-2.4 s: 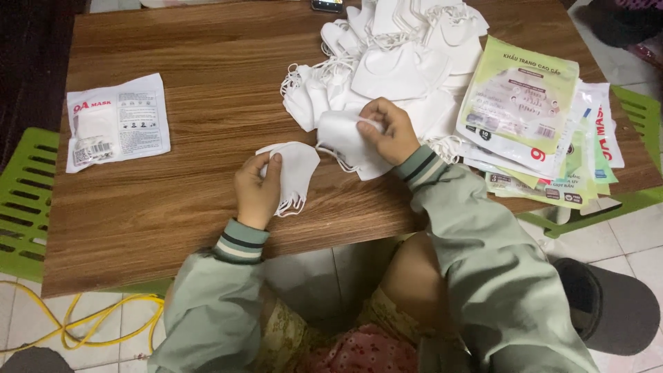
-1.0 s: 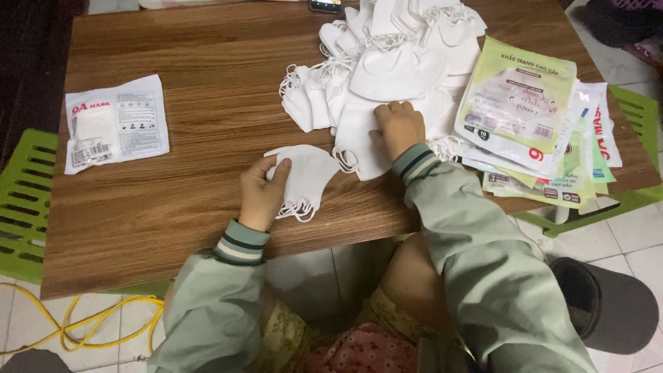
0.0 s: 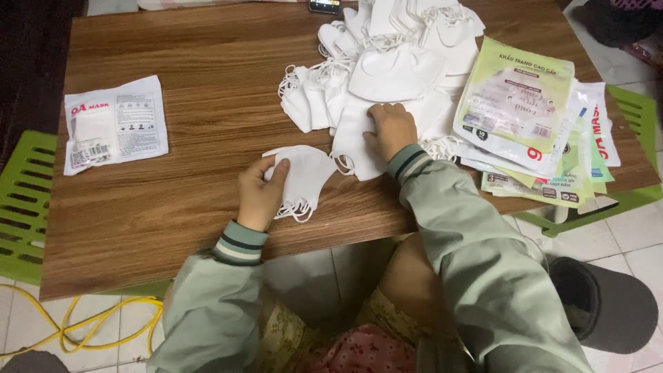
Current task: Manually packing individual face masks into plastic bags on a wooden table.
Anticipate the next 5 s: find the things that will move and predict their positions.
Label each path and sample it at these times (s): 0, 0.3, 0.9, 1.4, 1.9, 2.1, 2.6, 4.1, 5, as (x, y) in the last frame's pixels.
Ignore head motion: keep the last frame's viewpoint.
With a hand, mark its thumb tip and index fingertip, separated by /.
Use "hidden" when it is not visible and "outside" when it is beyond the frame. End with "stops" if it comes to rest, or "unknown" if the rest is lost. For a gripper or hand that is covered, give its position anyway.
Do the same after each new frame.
stack of white face masks: (304, 177) (302, 177) (285, 171) (303, 182) (307, 184) (304, 178) (306, 178) (307, 182) (313, 183)
white folded face mask: (356, 140) (356, 141) (342, 144) (322, 184) (320, 186) hidden hidden hidden hidden
white folded face mask: hidden hidden hidden (366, 132) (366, 132) (366, 132) (362, 142) (321, 181) hidden
left hand: (285, 162)/(286, 160) (285, 162)/(285, 159) (273, 158)/(273, 154) (283, 159)/(291, 159) stops
right hand: (369, 135)/(371, 115) (371, 130)/(370, 121) (357, 125)/(356, 120) (325, 166)/(321, 159) (324, 165)/(324, 161) (358, 138)/(358, 125) (377, 135)/(380, 112) (329, 158)/(324, 152) (372, 142)/(383, 121)

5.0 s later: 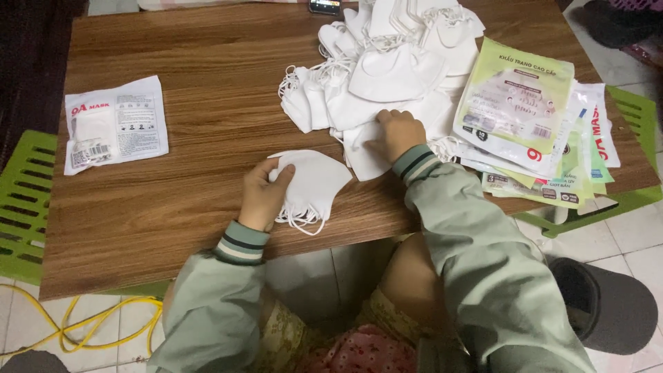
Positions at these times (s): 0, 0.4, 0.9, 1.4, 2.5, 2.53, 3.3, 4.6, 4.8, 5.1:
stack of white face masks: (312, 183) (319, 187) (318, 188) (317, 187) (311, 183) (311, 183) (304, 178) (216, 145) (224, 147) (228, 150)
thick bundle of white face masks: (396, 74) (396, 74) (393, 72) (392, 59) (364, 134) stops
white folded face mask: hidden hidden hidden hidden hidden hidden (360, 132) (287, 185) (287, 184) (296, 179)
left hand: (290, 167)/(290, 162) (296, 169)/(295, 165) (297, 174)/(296, 167) (297, 173)/(297, 167) (292, 167)/(289, 161) (292, 167)/(289, 161) (278, 169)/(292, 160) (164, 145)/(170, 140) (175, 149)/(180, 142) (177, 152)/(183, 142)
right hand: (371, 143)/(382, 121) (384, 112)/(384, 99) (406, 101)/(393, 73) (431, 60)/(434, 39) (377, 137)/(380, 120) (377, 137)/(380, 119) (374, 114)/(377, 108) (303, 177)/(303, 161) (286, 188)/(297, 157) (295, 184)/(304, 160)

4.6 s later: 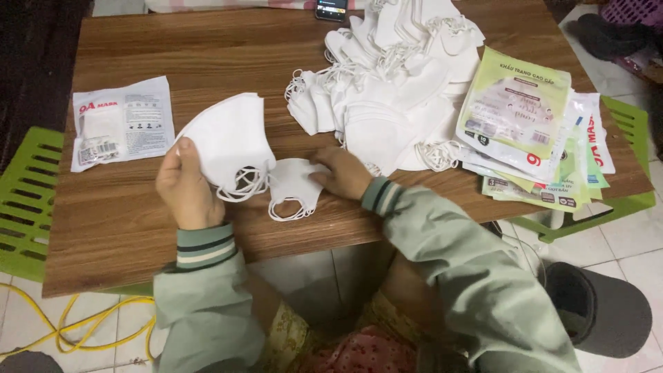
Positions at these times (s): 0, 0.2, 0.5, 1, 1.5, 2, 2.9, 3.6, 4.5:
stack of white face masks: (230, 142) (237, 144) (242, 147) (273, 167) (302, 181) (305, 163) (315, 181) (329, 184) (328, 188)
white folded face mask: (295, 183) (293, 183) (301, 179) (371, 147) (371, 138) (361, 148) (338, 180) (334, 184) hidden
left hand: (181, 140)/(186, 136) (191, 144)/(195, 138) (194, 147)/(199, 138) (232, 156)/(235, 152) (269, 173)/(270, 171) (274, 153)/(276, 151) (293, 158)/(299, 159) (309, 162)/(313, 165) (302, 167)/(304, 169)
right hand: (311, 176)/(311, 161) (292, 187)/(304, 157) (300, 183)/(310, 160) (382, 150)/(389, 126) (384, 123)/(391, 111) (378, 144)/(383, 128) (355, 157)/(357, 153) (343, 160)/(347, 159) (403, 149)/(415, 134)

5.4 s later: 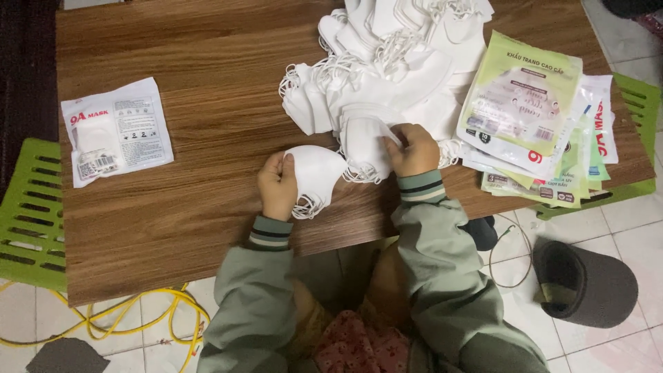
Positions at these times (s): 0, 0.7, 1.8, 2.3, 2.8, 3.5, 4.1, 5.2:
white folded face mask: (369, 145) (367, 150) (337, 178) (328, 176) hidden hidden hidden hidden
left hand: (287, 156)/(292, 153) (285, 158)/(290, 153) (301, 158)/(310, 156) (294, 158)/(299, 158) (296, 157)/(301, 157) (284, 153)/(294, 153) (284, 150)/(289, 155) (311, 164)/(316, 154)
right hand: (386, 139)/(394, 130) (383, 143)/(389, 130) (352, 154)/(354, 147) (339, 165)/(347, 147) (339, 169)/(348, 156) (346, 156)/(353, 158) (353, 151)/(353, 149) (351, 143)/(351, 129)

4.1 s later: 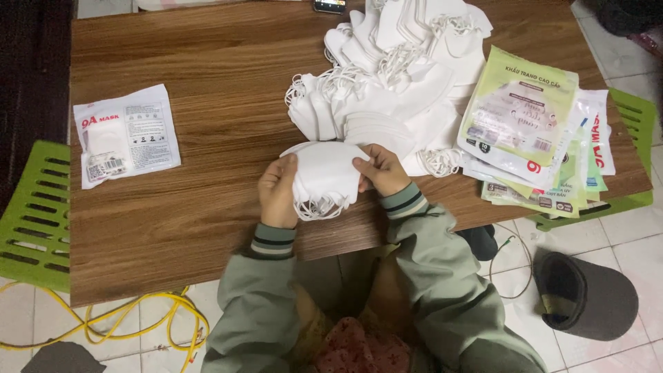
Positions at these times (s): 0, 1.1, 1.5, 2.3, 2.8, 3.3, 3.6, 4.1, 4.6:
stack of white face masks: (325, 174) (326, 177) (321, 176) (320, 177) (315, 180) (321, 175) (324, 176) (321, 176) (310, 171)
white folded face mask: hidden hidden (371, 151) (372, 150) (357, 167) (337, 181) (339, 185) (335, 182) (374, 151)
left hand: (289, 156)/(293, 161) (315, 170)/(320, 161) (306, 167)/(311, 159) (305, 168)/(310, 160) (316, 165)/(315, 160) (301, 164)/(308, 165) (300, 165)/(308, 165) (298, 163)/(306, 164) (282, 160)/(291, 159)
right hand: (356, 158)/(355, 156) (354, 149)/(354, 136) (387, 159)/(404, 127) (398, 136)/(405, 136) (385, 139)/(391, 139) (363, 154)/(363, 159) (363, 158)/(363, 160) (365, 154)/(359, 156) (408, 136)/(405, 133)

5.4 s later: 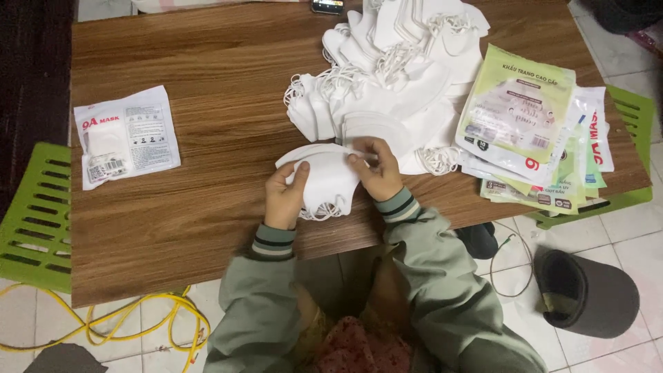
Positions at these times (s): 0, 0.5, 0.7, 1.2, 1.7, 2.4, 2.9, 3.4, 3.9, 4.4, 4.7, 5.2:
white folded face mask: hidden hidden hidden (370, 147) (370, 147) (378, 140) (371, 148) (371, 150) (356, 174) (342, 183) (339, 185) (331, 182)
left hand: (301, 162)/(306, 164) (327, 172)/(308, 142) (323, 177)/(328, 170) (303, 168)/(305, 159) (314, 175)/(315, 164) (306, 165)/(307, 160) (307, 166)/(309, 162) (304, 166)/(307, 162) (307, 162)/(310, 160) (303, 162)/(316, 167) (306, 165)/(318, 174) (294, 162)/(305, 162)
right hand: (350, 152)/(356, 140) (343, 159)/(351, 136) (344, 155)/(348, 138) (386, 155)/(404, 122) (388, 151)/(404, 125) (402, 130)/(410, 119) (393, 147)/(398, 136) (391, 138)/(398, 137) (379, 146)/(380, 146) (357, 155)/(359, 156) (354, 159)/(355, 156) (337, 174)/(346, 143)

